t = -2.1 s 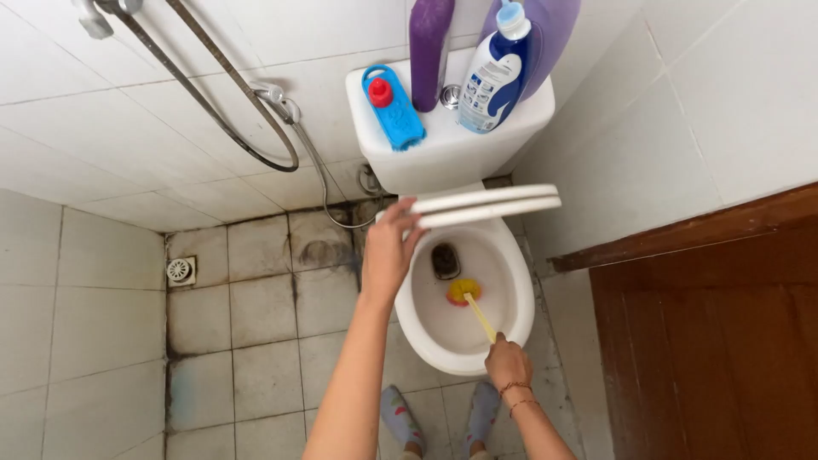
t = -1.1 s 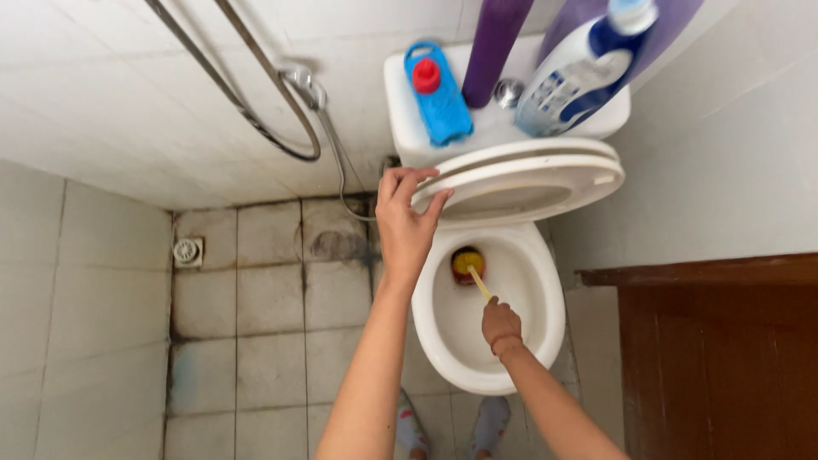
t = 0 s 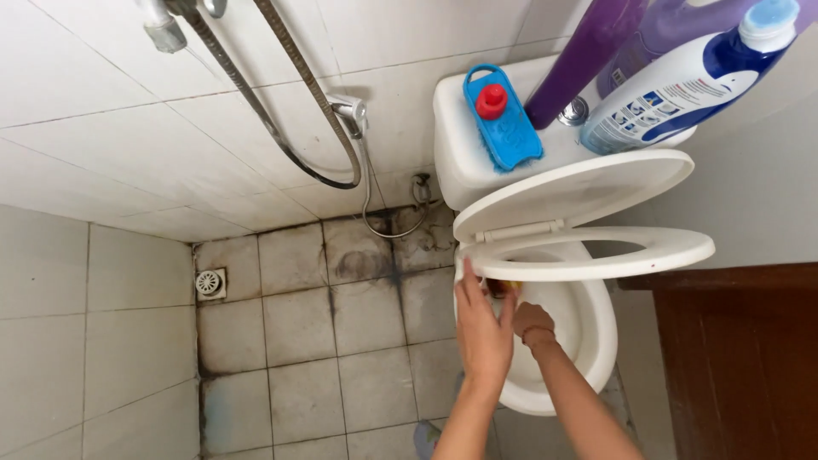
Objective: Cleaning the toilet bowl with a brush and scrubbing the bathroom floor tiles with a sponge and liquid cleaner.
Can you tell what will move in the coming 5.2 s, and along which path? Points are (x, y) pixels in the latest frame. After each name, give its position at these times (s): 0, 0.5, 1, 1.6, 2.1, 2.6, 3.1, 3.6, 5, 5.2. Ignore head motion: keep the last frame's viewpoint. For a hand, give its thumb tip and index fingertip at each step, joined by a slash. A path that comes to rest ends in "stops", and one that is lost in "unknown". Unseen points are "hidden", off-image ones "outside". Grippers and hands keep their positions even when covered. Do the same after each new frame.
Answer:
yellow toilet brush: (514, 290) (511, 296) (516, 331) (502, 309) (513, 297) (512, 297) (520, 284) (509, 286) (514, 297) (521, 297)
white toilet seat: (582, 254) (579, 246) (582, 249) (586, 246) (588, 234) (592, 225) (589, 224) (584, 207) (581, 220) (583, 221)
left hand: (509, 290)/(465, 257) (495, 273)/(482, 260) (497, 274)/(487, 262) (496, 273)/(485, 261) (495, 264)/(484, 251) (496, 256)/(486, 243) (499, 246)/(486, 243) (493, 228)/(481, 226) stops
right hand: (508, 304)/(515, 330) (514, 323)/(516, 329) (520, 386)/(521, 373) (500, 349)/(503, 343) (536, 337)/(537, 321) (522, 338)/(521, 315) (534, 300)/(533, 310) (518, 307)/(518, 313) (518, 322)/(524, 312) (527, 321)/(528, 321)

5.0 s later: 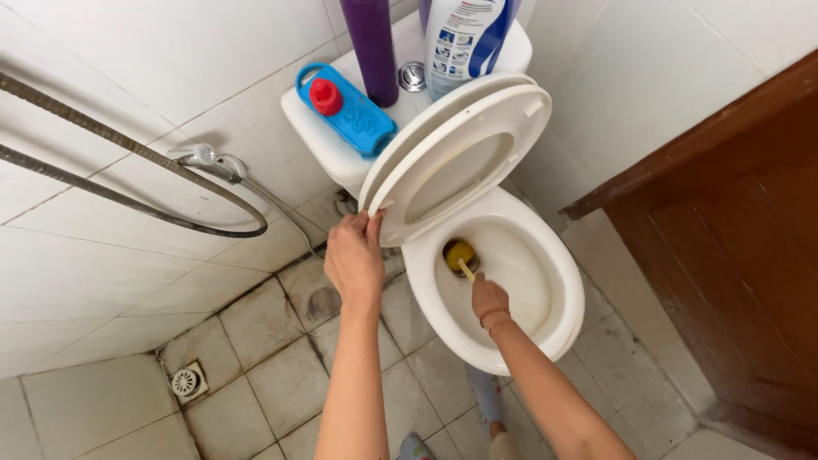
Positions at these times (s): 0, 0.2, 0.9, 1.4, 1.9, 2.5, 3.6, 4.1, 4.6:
right hand: (479, 292)/(482, 280) (488, 287)/(490, 286) (495, 300)/(494, 312) (489, 303)/(488, 311) (498, 287)/(499, 296) (494, 291)/(493, 296) (486, 311)/(489, 296) (493, 288)/(496, 290) (491, 292)/(495, 300)

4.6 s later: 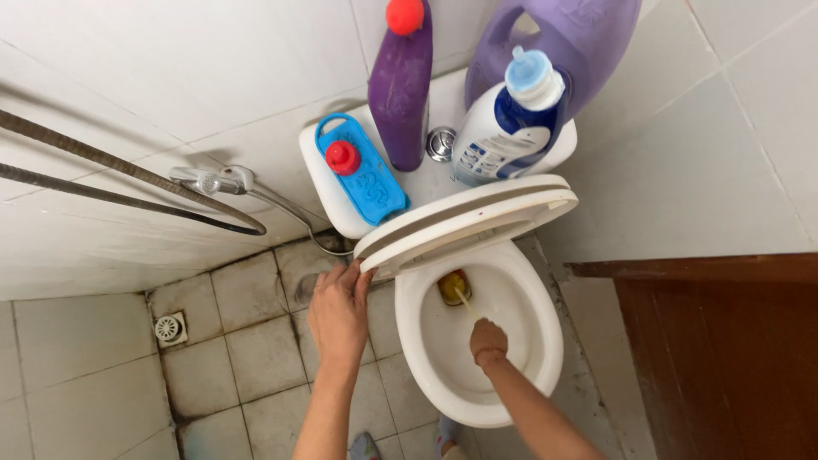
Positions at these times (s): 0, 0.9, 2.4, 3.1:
yellow toilet brush: (463, 300) (486, 320) (504, 394) (452, 409)
left hand: (372, 266)/(368, 263) (371, 269)/(368, 264) (365, 302)/(355, 282) (458, 437)/(461, 450)
right hand: (475, 326)/(477, 334) (513, 356)/(511, 366) outside outside

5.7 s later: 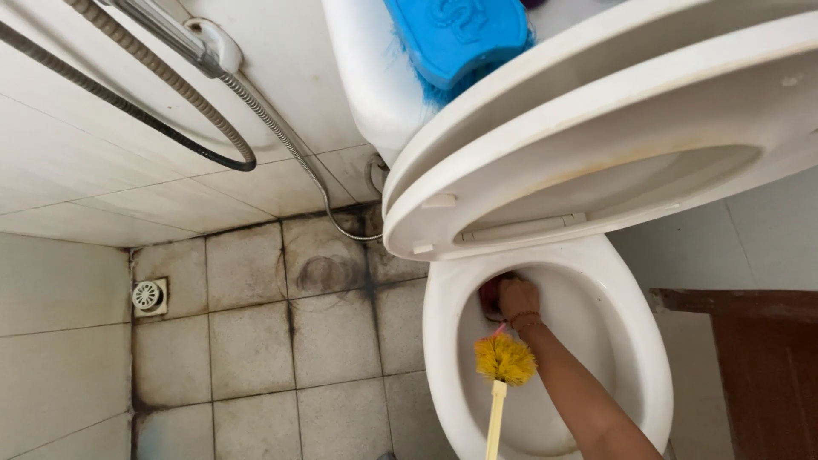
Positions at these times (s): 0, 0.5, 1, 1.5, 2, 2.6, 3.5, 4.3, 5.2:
yellow toilet brush: hidden hidden outside outside (662, 440) (705, 307) hidden hidden hidden
pink bristle clump: (492, 294) (509, 295) (593, 347) (634, 245) (618, 250) stops
blue and white cleaner bottle: outside outside outside outside outside outside outside outside (580, 416)
right hand: (509, 293)/(510, 303) (542, 302)/(539, 308) (657, 375)/(656, 378) (747, 286)/(769, 263) outside (749, 336)/(736, 343) unknown

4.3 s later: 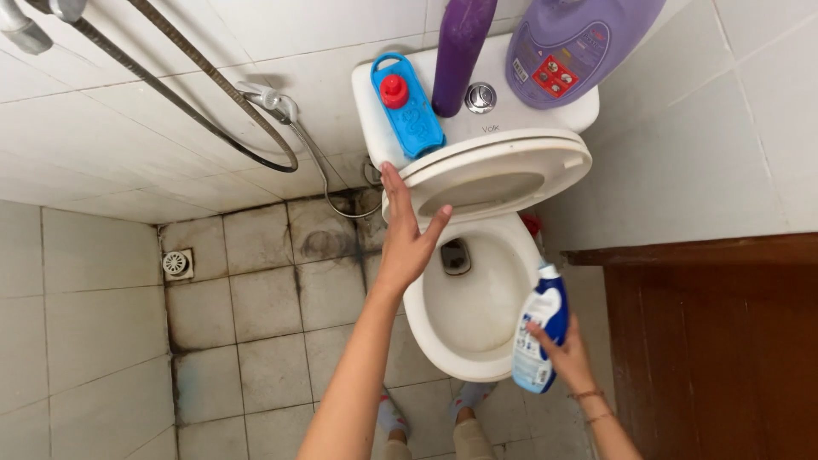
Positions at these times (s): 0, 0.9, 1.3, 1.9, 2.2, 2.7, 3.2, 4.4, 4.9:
blue and white cleaner bottle: (541, 332) (498, 327) (488, 320) (474, 280) (484, 304) (512, 286) (510, 285) (474, 279) (508, 306)
left hand: (445, 207)/(388, 164) (406, 285)/(358, 248) (404, 296)/(358, 262) (398, 297)/(353, 266) (398, 297)/(354, 267) (406, 297)/(365, 268) (413, 296)/(372, 267) (418, 310)/(377, 282) (418, 316)/(378, 289)
right hand: (532, 327)/(553, 308) (487, 328)/(504, 313) (476, 324)/(491, 306) (464, 284)/(480, 268) (471, 306)/(485, 288) (501, 291)/(516, 277) (499, 290)/(515, 276) (464, 284)/(479, 268) (494, 305)/(510, 292)

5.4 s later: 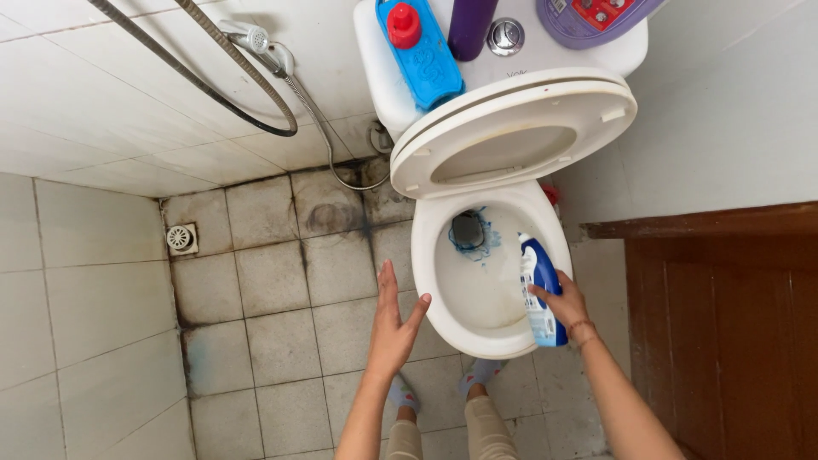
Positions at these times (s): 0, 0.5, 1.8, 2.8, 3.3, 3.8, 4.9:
blue and white cleaner bottle: (542, 293) (562, 345) (550, 345) (579, 349) (587, 358) (571, 302) (511, 380)
left hand: (433, 294)/(388, 264) (422, 263)/(378, 223) (480, 357)/(480, 329) (477, 340)/(476, 336) (478, 347)/(480, 334) (411, 407)/(377, 393) outside/(346, 459)
right hand: (525, 286)/(545, 273) (549, 343)/(570, 320) (547, 357)/(554, 323) (575, 361)/(588, 327) (582, 368)/(592, 334) (563, 311)/(583, 276) (507, 393)/(509, 356)

